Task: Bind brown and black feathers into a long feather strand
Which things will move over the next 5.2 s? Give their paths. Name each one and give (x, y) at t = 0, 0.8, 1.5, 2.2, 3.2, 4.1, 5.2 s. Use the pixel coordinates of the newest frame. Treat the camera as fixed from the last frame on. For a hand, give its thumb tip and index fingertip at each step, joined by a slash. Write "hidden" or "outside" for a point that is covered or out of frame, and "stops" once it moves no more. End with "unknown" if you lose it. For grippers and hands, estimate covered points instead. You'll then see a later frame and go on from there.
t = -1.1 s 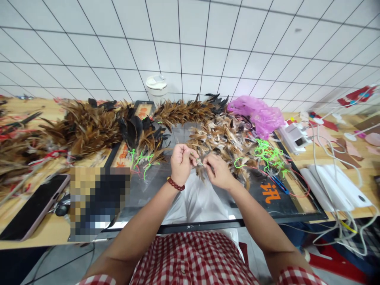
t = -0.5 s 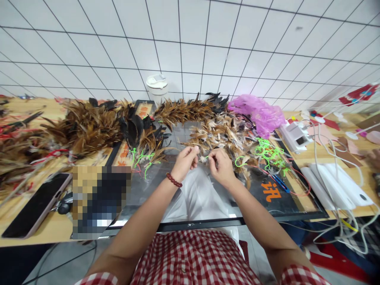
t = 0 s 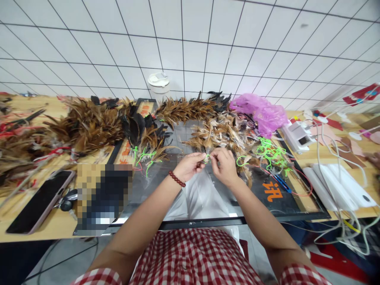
short green string: (207, 158) (206, 163) (208, 168) (208, 154) hidden (150, 162) hidden
bunch of light brown feathers: (204, 139) (204, 139) (204, 139) (204, 139) (204, 139) (204, 139) (204, 152)
left hand: (209, 154)/(206, 158) (211, 155)/(205, 159) (211, 161)/(207, 160) (205, 153)/(205, 160) (212, 160)/(202, 166) (146, 156)/(141, 157) (192, 150)/(197, 142)
right hand: (212, 157)/(210, 158) (210, 158)/(209, 160) (214, 158)/(211, 159) (214, 155)/(213, 158) (211, 159)/(209, 160) (208, 160)/(205, 159) (204, 158)/(208, 157)

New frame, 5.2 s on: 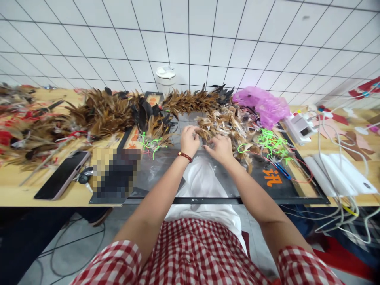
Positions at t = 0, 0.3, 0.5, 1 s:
left hand: (196, 136)/(200, 129) (200, 137)/(202, 133) (210, 139)/(207, 138) (206, 135)/(200, 138)
right hand: (206, 145)/(210, 145) (217, 136)/(217, 138) (214, 136)/(216, 139) (213, 139)/(213, 137)

